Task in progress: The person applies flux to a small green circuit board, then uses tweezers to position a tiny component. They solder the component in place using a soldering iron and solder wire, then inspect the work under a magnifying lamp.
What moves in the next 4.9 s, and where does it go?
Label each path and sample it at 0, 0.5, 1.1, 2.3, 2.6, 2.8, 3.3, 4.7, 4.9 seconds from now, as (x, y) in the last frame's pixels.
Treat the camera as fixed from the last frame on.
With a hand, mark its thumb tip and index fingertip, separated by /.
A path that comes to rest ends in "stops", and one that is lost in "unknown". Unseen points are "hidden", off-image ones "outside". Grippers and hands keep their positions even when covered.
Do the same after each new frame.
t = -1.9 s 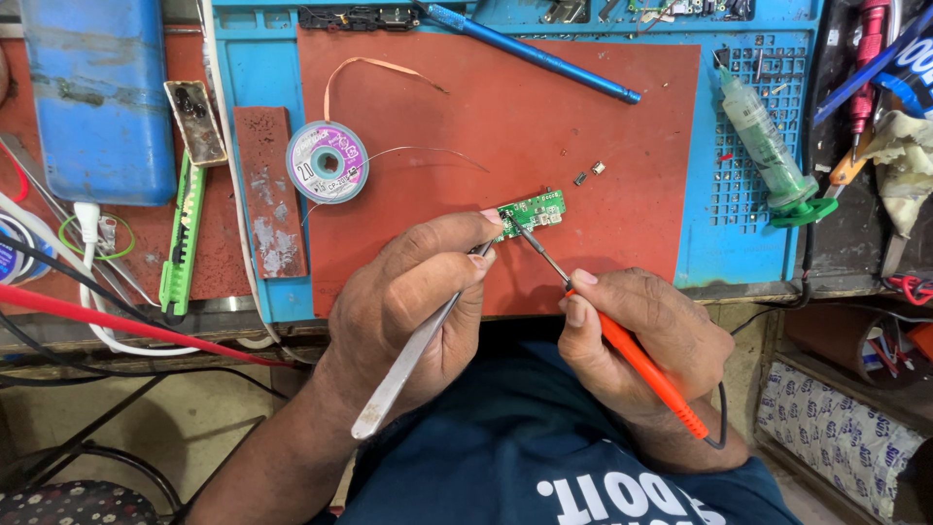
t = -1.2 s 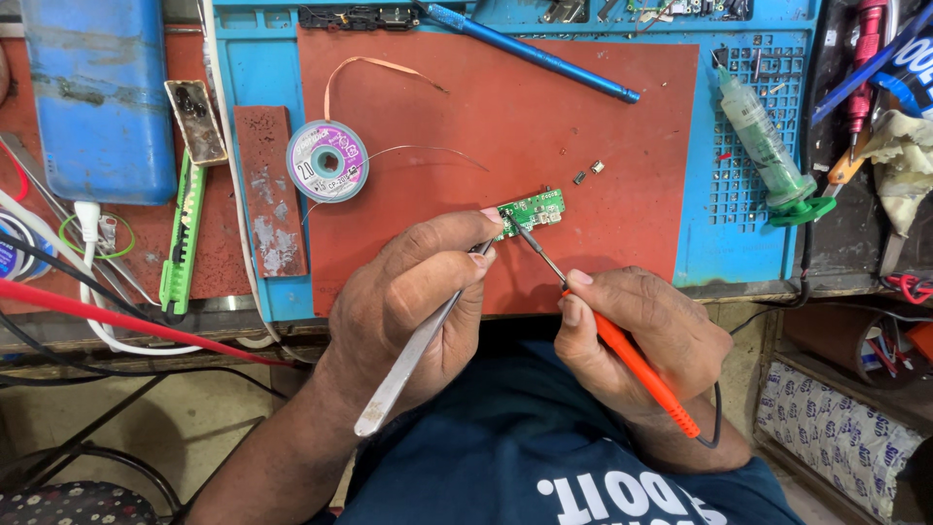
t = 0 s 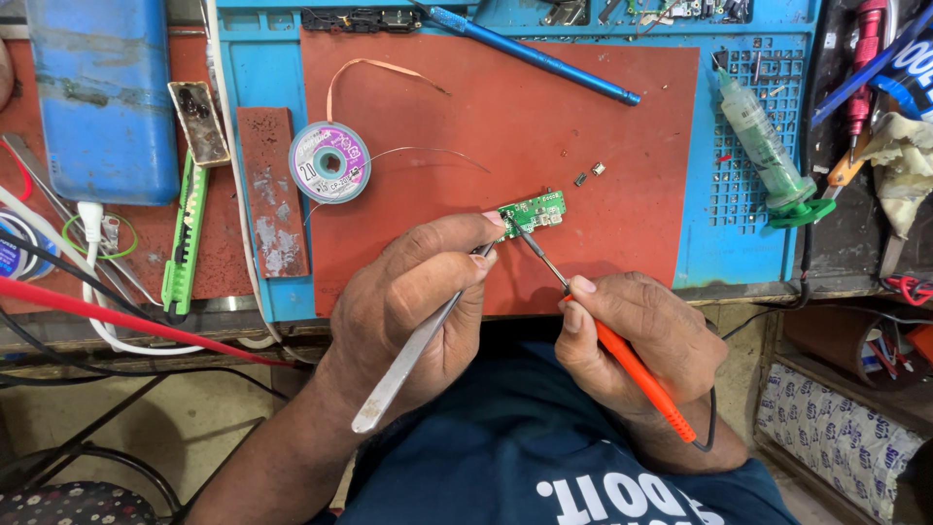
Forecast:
orange-handled soldering iron: (612, 341) (613, 339) (612, 337) (611, 336) (610, 335) (608, 337) (614, 339) (613, 277) (614, 276)
silver metal tweezers: (418, 340) (421, 340) (420, 341) (421, 342) (422, 341) (416, 338) (413, 331) (435, 327) (436, 327)
right hand: (571, 291)/(585, 278) (571, 291)/(586, 275) (572, 288)/(585, 275) (570, 288)/(584, 274) (568, 287)/(582, 274) (565, 288)/(580, 275) (573, 287)/(587, 273) (566, 240)/(590, 231) (566, 237)/(591, 228)

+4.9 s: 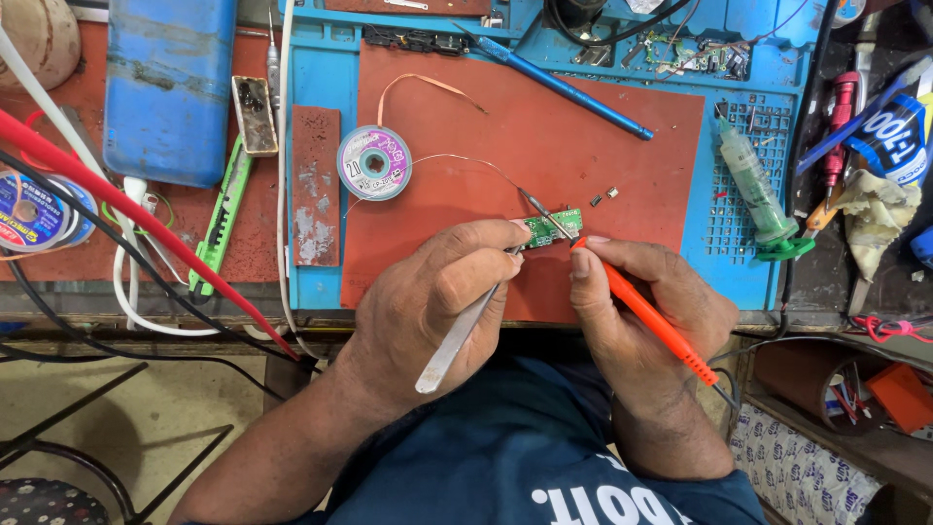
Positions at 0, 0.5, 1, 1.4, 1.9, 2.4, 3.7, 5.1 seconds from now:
orange-handled soldering iron: (621, 289) (617, 286) (661, 320) (632, 332) (631, 332) (630, 329) (628, 327) (700, 229)
silver metal tweezers: (465, 322) (462, 320) (462, 320) (457, 324) (455, 329) (457, 329) (456, 328) (508, 288)
right hand: (579, 252)/(601, 245) (576, 251)/(599, 244) (626, 286)/(648, 271) (599, 290)/(611, 281) (598, 290)/(612, 281) (597, 288)/(610, 279) (595, 286)/(608, 276) (678, 248)/(697, 220)

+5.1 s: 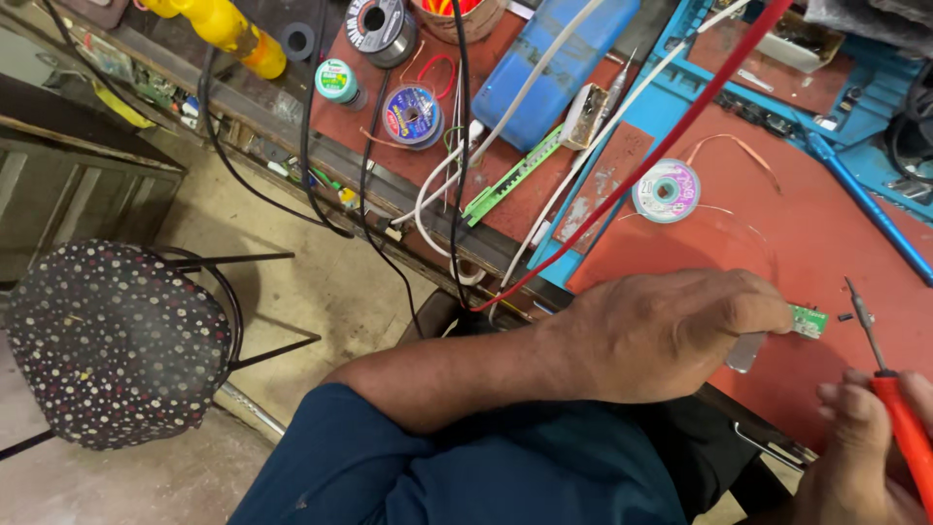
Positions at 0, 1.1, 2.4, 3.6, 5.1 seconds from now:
orange-handled soldering iron: (897, 408) (864, 437) (830, 465) (833, 444) (801, 419)
silver metal tweezers: (746, 349) (722, 322) (608, 267) (671, 308) (677, 314)
left hand: (739, 342)/(777, 316) (765, 323)/(784, 301) (635, 270)/(622, 253) (722, 315)/(732, 294) (733, 305)/(743, 282)
right hand: (865, 414)/(893, 399) (836, 380)/(856, 372) (805, 405)/(832, 404) (800, 379)/(826, 374) (765, 361)/(795, 361)

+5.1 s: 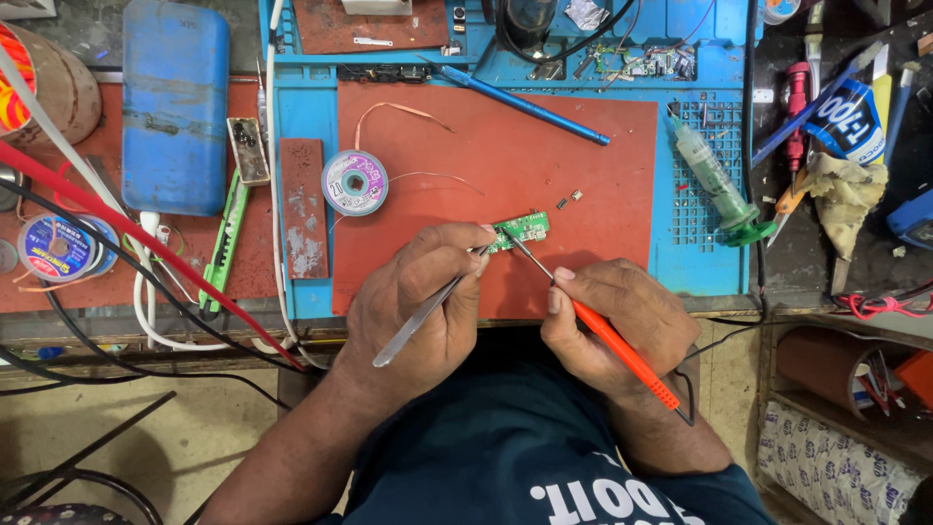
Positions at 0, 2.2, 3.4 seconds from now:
silver metal tweezers: (429, 306) (345, 398) (598, 170)
left hand: (485, 258)/(459, 249) (411, 364)/(390, 348) (387, 461)/(374, 437)
right hand: (551, 281)/(567, 274) outside (612, 192)/(616, 167)

